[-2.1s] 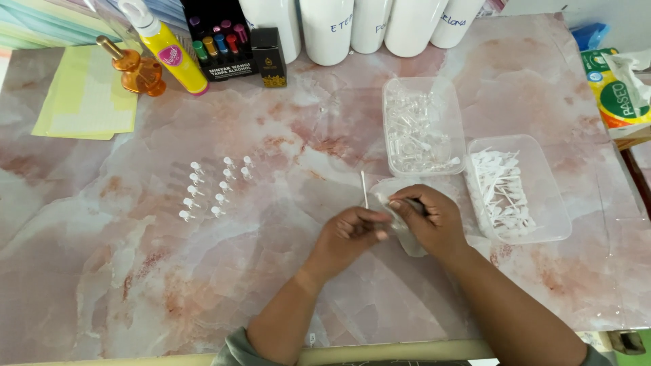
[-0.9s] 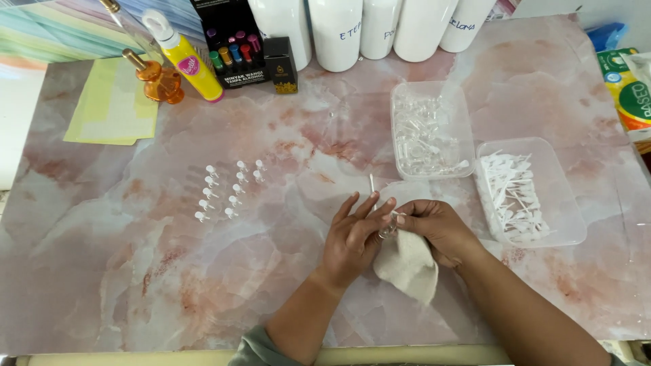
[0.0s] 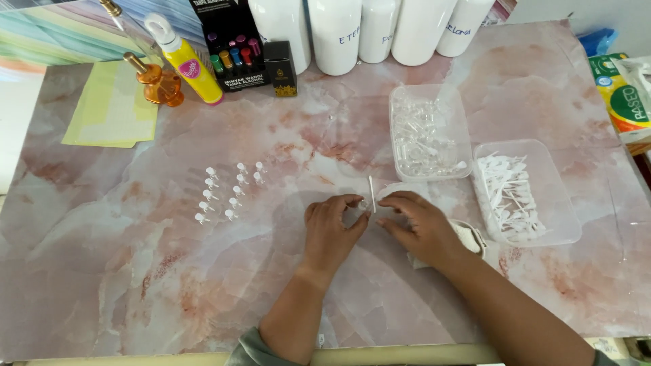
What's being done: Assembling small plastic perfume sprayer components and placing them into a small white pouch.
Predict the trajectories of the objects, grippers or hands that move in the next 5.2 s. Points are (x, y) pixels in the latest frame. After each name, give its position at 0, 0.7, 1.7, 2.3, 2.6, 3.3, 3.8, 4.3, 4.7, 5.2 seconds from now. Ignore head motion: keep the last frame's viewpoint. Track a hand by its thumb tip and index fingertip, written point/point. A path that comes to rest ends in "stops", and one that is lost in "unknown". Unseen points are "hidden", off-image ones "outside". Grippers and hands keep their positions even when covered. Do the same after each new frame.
small clear vial: (362, 205) (361, 204) (361, 204) (361, 204) (361, 204) (365, 210) (368, 214) (374, 217) stops
left hand: (366, 215)/(360, 200) (361, 216)/(354, 189) (570, 165)/(527, 167) (564, 169)/(548, 172) (487, 179)/(491, 164) (392, 236)/(360, 181) (375, 220)/(373, 205) (382, 220)/(381, 205) (381, 223)/(374, 201) (385, 224)/(377, 207)
right hand: (381, 221)/(378, 203) (373, 225)/(370, 195) (500, 194)/(497, 197) (533, 195)/(535, 192) (474, 186)/(471, 184) (389, 201)/(385, 191) (396, 210)/(391, 197) (392, 214)/(387, 205) stops

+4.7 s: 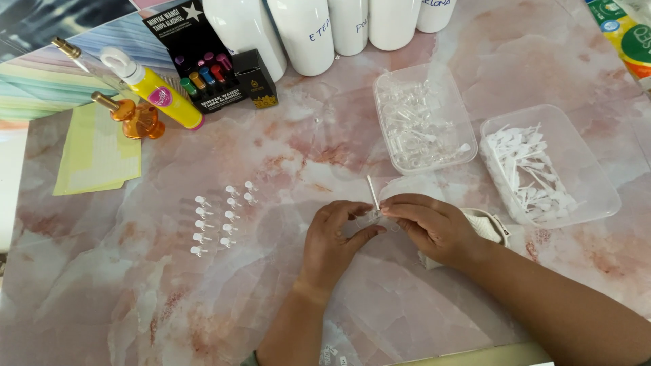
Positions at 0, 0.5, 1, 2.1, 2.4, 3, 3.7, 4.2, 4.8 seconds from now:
white plastic vial cap with stem: (380, 212) (383, 215) (384, 216) (386, 216) (387, 218) (389, 217) (391, 214) (391, 221) (389, 215)
right hand: (393, 216)/(383, 207) (396, 216)/(386, 205) (394, 216)/(388, 208) (394, 215)/(386, 205) (388, 218)/(388, 214) (391, 218)/(399, 227) (395, 219)/(388, 208) (392, 223)/(400, 228) (390, 221)/(388, 211)

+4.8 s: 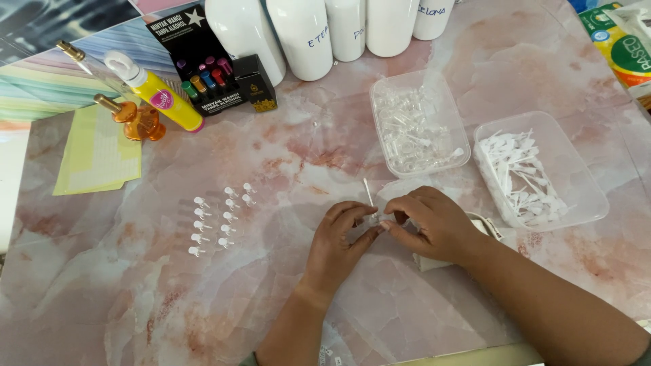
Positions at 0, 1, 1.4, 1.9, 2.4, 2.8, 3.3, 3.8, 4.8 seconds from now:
small off-white cloth pouch: (435, 260) (444, 249) (442, 250) (463, 252) stops
small clear vial: (373, 220) (357, 205) (369, 213) (380, 220) (321, 213) (253, 218) stops
white plastic vial cap with stem: (386, 217) (354, 194) (366, 202) (380, 216) (323, 210) (250, 211) stops
left hand: (379, 226)/(376, 206) (362, 212)/(355, 195) (371, 221)/(360, 202) (381, 227)/(377, 210) (328, 230)/(309, 211) (283, 243)/(238, 219) (287, 239)/(240, 219) (287, 237)/(238, 216) (385, 234)/(366, 214)
right hand: (386, 222)/(384, 212) (413, 228)/(418, 210) (396, 213)/(394, 195) (387, 220)/(381, 206) (331, 214)/(330, 196) (256, 219)/(255, 191) (267, 219)/(254, 193) (266, 214)/(257, 191) (355, 211)/(340, 211)

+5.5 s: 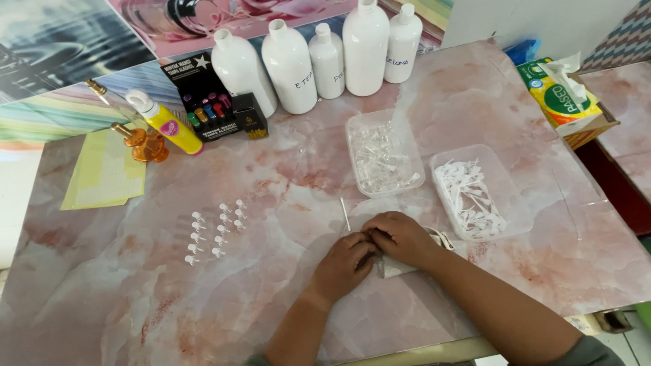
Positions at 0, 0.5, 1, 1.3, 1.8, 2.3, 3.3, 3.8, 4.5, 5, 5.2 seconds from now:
small off-white cloth pouch: (405, 264) (405, 264) (405, 264) (405, 264) (405, 264) (405, 264) (405, 264) (405, 264) (390, 240) (365, 249) (366, 252)
small clear vial: hidden hidden hidden hidden (365, 180) (329, 228) (333, 189) (319, 219) (344, 214) (345, 220) (352, 221)
left hand: (374, 255)/(375, 251) (386, 231)/(389, 229) (393, 165)/(390, 150) (390, 163)/(389, 149) (367, 187)/(364, 176) (340, 244)/(321, 222) (334, 192)/(335, 176) (333, 220)/(321, 206) (353, 229)/(344, 202) (359, 230)/(355, 209) (364, 229)/(357, 209)
right hand: (371, 231)/(363, 230) (385, 213)/(373, 213) (397, 167)/(395, 152) (394, 166)/(393, 150) (374, 186)/(365, 167) (343, 238)/(326, 218) (275, 346)/(271, 317) (335, 329)/(333, 329) (386, 211)/(384, 206) (358, 223)/(353, 215) (366, 216)/(358, 212)

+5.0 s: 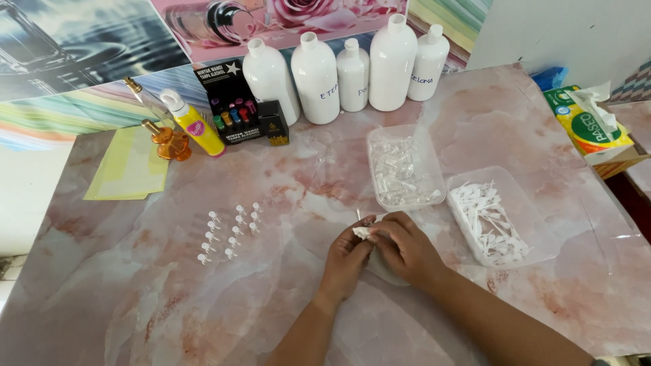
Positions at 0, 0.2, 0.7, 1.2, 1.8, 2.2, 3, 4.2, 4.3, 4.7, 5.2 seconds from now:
small off-white cloth pouch: (382, 262) (385, 265) (376, 268) (382, 271) (387, 267) (382, 264) (378, 267) (382, 267) (385, 259) (394, 254) (391, 251)
small clear vial: (361, 233) (369, 234) (367, 236) (366, 238) (371, 230) (368, 231) (367, 237) (367, 235) (363, 232) (346, 222) (340, 221)
white cotton swab: (359, 216) (359, 216) (359, 216) (359, 216) (359, 216) (359, 216) (359, 216) (359, 216) (359, 216) (359, 216) (361, 235)
left hand: (375, 244)/(372, 222) (381, 243)/(374, 222) (372, 235)/(370, 222) (379, 244)/(370, 222) (381, 240)/(369, 219) (373, 240)/(368, 216) (376, 241)/(369, 219) (378, 243)/(369, 221) (373, 241)/(365, 220) (354, 228)/(340, 206) (339, 225)/(332, 210)
right hand: (376, 236)/(371, 228) (384, 229)/(377, 224) (374, 232)/(377, 223) (382, 228)/(381, 227) (386, 222)/(385, 217) (382, 231)/(376, 220) (376, 238)/(378, 227) (382, 235)/(384, 226) (392, 233)/(394, 221) (378, 242)/(378, 229) (370, 233)/(365, 229)

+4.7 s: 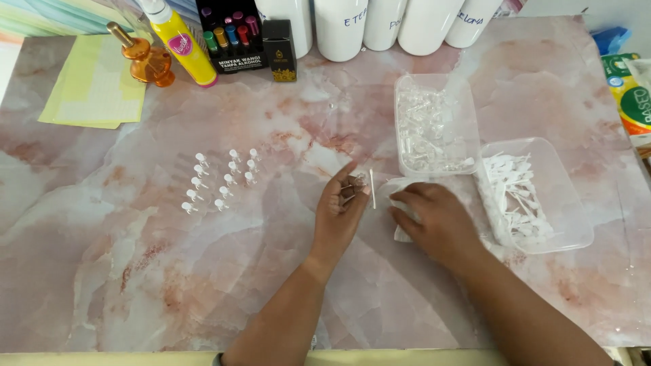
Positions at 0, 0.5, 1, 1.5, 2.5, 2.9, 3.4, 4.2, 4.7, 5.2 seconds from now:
small clear vial: (357, 183) (350, 181) (366, 188) (378, 193) (378, 204) stops
white cotton swab: (373, 189) (371, 199) (384, 185) (390, 196) (386, 203) (387, 199) (388, 200) (392, 201) (393, 208) (412, 204)
left hand: (367, 191)/(351, 164) (349, 186)/(342, 167) (362, 190)/(371, 176) (382, 206)/(376, 184) (384, 208)/(384, 186) (385, 212)/(376, 183) (385, 210)/(377, 183) (381, 209)/(374, 183) (376, 203)/(375, 188) (386, 210)/(383, 189)
right hand: (392, 209)/(393, 195) (382, 198)/(376, 193) (399, 186)/(393, 182) (405, 194)/(418, 175) (401, 200)/(403, 196) (405, 199)/(404, 192) (405, 198)/(406, 191) (401, 200)/(399, 198) (402, 210)/(398, 200) (406, 201)/(406, 197)

